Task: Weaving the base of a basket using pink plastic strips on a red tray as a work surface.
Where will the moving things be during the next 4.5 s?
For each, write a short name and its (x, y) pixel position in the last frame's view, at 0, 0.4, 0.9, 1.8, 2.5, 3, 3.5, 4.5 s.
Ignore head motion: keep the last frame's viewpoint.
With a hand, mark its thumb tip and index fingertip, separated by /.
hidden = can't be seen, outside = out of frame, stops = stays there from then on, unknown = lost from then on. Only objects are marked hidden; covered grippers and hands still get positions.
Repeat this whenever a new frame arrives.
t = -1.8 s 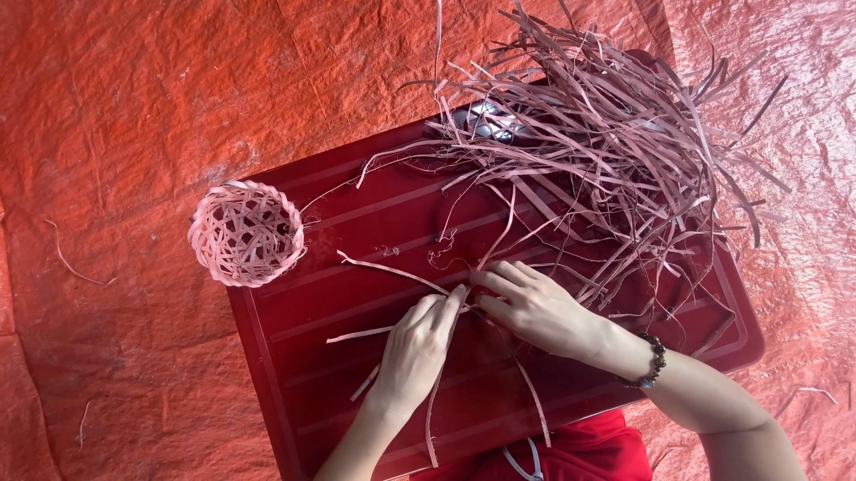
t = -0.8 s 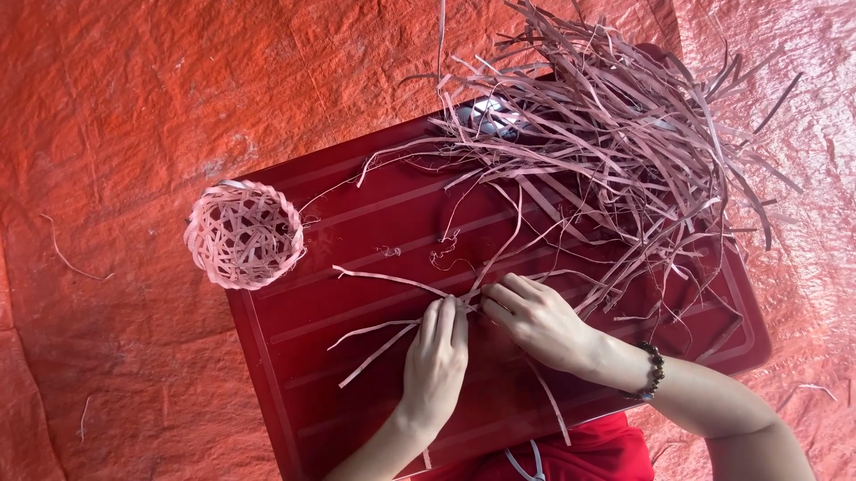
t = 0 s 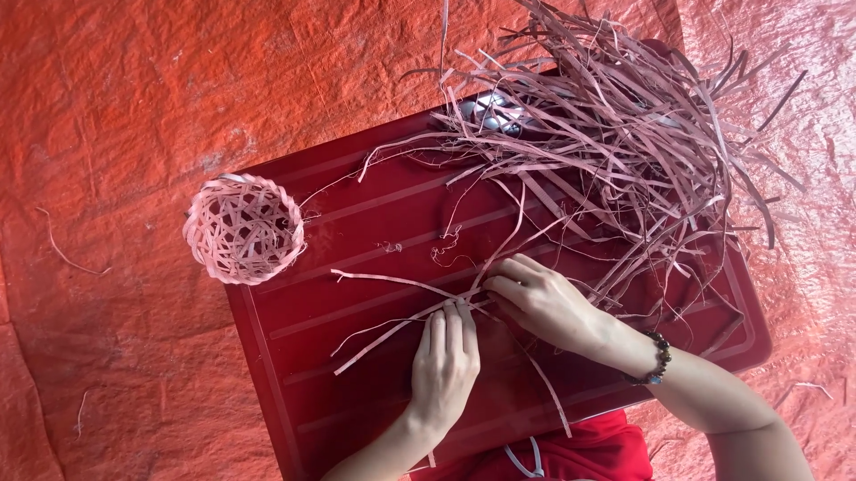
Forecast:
long pink plastic strip: hidden hidden hidden hidden hidden (682, 143) (495, 284) (491, 263)
right hand: (492, 293)/(486, 283) (487, 295)/(496, 293) (483, 306)/(489, 296) (606, 183)/(601, 174) (602, 184)/(603, 156) (684, 134)/(684, 135) (513, 282)/(493, 279) (489, 269)/(484, 262)

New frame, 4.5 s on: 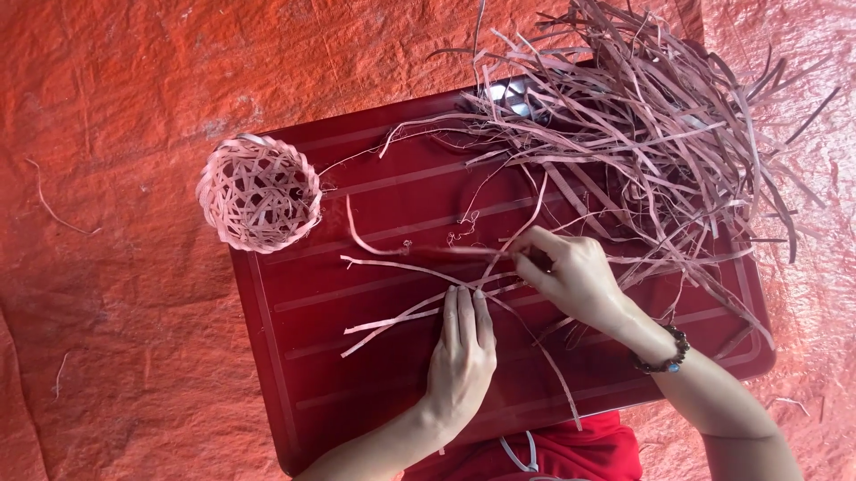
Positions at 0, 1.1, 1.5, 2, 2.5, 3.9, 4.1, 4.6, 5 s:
long pink plastic strip: (519, 254) (462, 282) (485, 275) (515, 266) (517, 272) (587, 243) (586, 246) (595, 233) (590, 209)
left hand: (469, 322)/(476, 293) (473, 322)/(478, 297) (483, 318)/(480, 292) (490, 317)/(482, 291) stops
right hand: (516, 259)/(511, 252) (464, 283)/(453, 281) (490, 269)/(483, 268) (517, 260)/(511, 258) (515, 268)/(511, 269) (591, 245)/(588, 245) (590, 248)/(591, 251) (600, 240)/(590, 238) (592, 216)/(595, 215)

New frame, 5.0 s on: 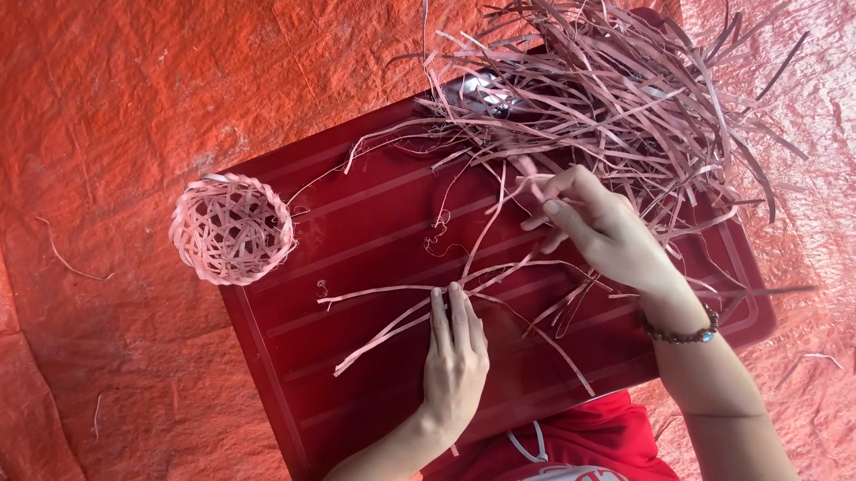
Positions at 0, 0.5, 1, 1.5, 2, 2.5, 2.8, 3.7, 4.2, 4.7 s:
long pink plastic strip: (543, 200) (526, 211) (535, 210) (589, 195) (506, 232) (506, 229) (528, 250) (536, 265) (519, 270) (498, 286)
left hand: (475, 317)/(463, 295) (476, 318)/(463, 294) (478, 318)/(465, 295) (477, 318)/(465, 295) (477, 319)/(465, 295) (476, 318)/(464, 293) (476, 316)/(462, 292) (472, 312)/(460, 289) (455, 316)/(459, 290) (459, 320)/(460, 292)
right hand: (546, 207)/(549, 205) (524, 216)/(520, 220) (535, 215)/(537, 217) (587, 197)/(588, 197) (509, 240)/(510, 242) (510, 238)/(503, 227) (530, 256)/(525, 249) (538, 272)/(541, 264) (521, 277)/(527, 279) (499, 293)/(511, 293)

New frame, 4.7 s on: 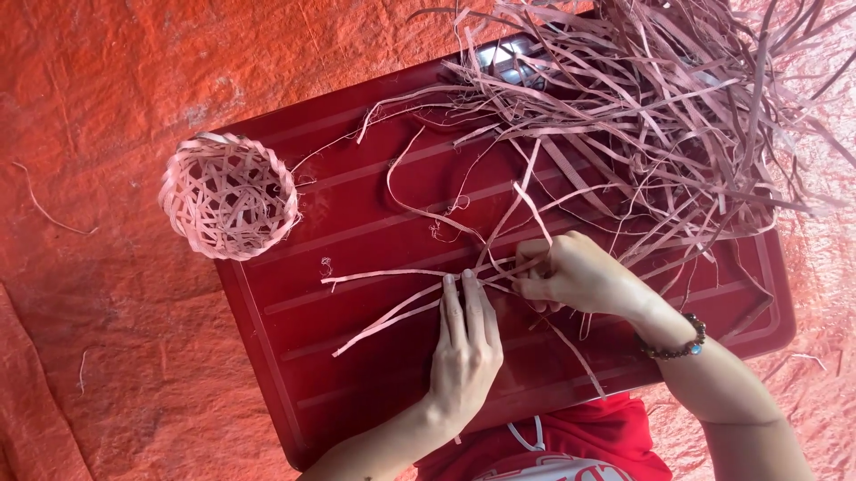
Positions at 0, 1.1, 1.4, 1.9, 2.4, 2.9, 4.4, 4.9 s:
long pink plastic strip: (516, 279) (505, 287) (510, 307) (513, 338) (511, 347) (510, 340) (504, 327) (496, 318)
left hand: (473, 313)/(476, 283) (493, 310)/(485, 273) (488, 310)/(480, 274) (480, 305)/(482, 273) (513, 315)/(484, 275) (509, 316)/(484, 274) (509, 310)/(479, 274) (501, 300)/(472, 266)
right hand: (517, 287)/(530, 287) (511, 298)/(512, 278) (521, 320)/(527, 289) (569, 451)/(555, 397) (565, 438)/(545, 406) (514, 323)/(532, 317) (519, 303)/(480, 263) (512, 285)/(471, 252)

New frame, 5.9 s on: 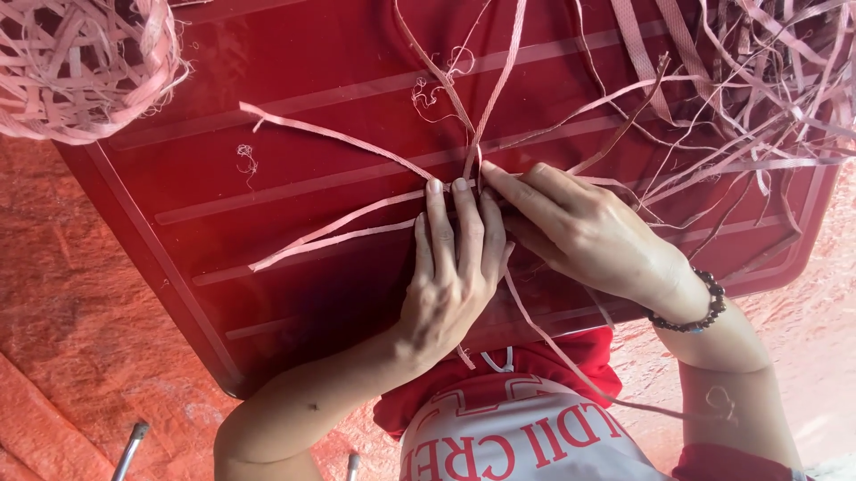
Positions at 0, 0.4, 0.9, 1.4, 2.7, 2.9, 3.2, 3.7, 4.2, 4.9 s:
long pink plastic strip: (504, 265) (504, 266) (509, 266) (508, 263) (514, 233) (511, 231) (510, 230) (511, 232) (516, 233) (528, 242)
left hand: (515, 241)/(485, 192) (502, 234)/(482, 197) (505, 234)/(486, 192) (510, 234)/(487, 186) (454, 188)/(467, 174) (451, 192)/(469, 175) (425, 202)/(470, 175) (425, 206)/(471, 179) (457, 196)/(477, 175) (447, 204)/(495, 146)

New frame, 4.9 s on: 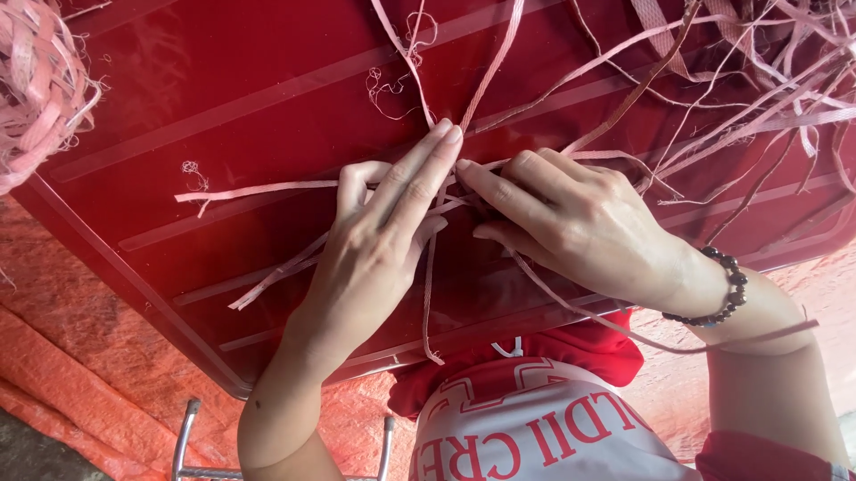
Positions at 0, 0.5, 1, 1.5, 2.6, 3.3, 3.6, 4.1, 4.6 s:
long pink plastic strip: (507, 247) (517, 237) (514, 236) (520, 231) (529, 224) (510, 219) (514, 222) (513, 224) (519, 226)
left hand: (415, 206)/(453, 142) (421, 207)/(448, 137) (422, 206)/(448, 142) (450, 205)/(452, 175) (422, 188)/(460, 203) (438, 188)/(454, 206) (422, 190)/(454, 211) (413, 193)/(455, 212) (399, 198)/(465, 197)
right hand: (477, 223)/(467, 165) (493, 215)/(466, 165) (494, 214)/(464, 167) (499, 214)/(476, 152) (503, 203)/(524, 192) (506, 214)/(501, 182) (509, 218)/(503, 185) (495, 203)/(508, 183) (498, 202)/(510, 184)

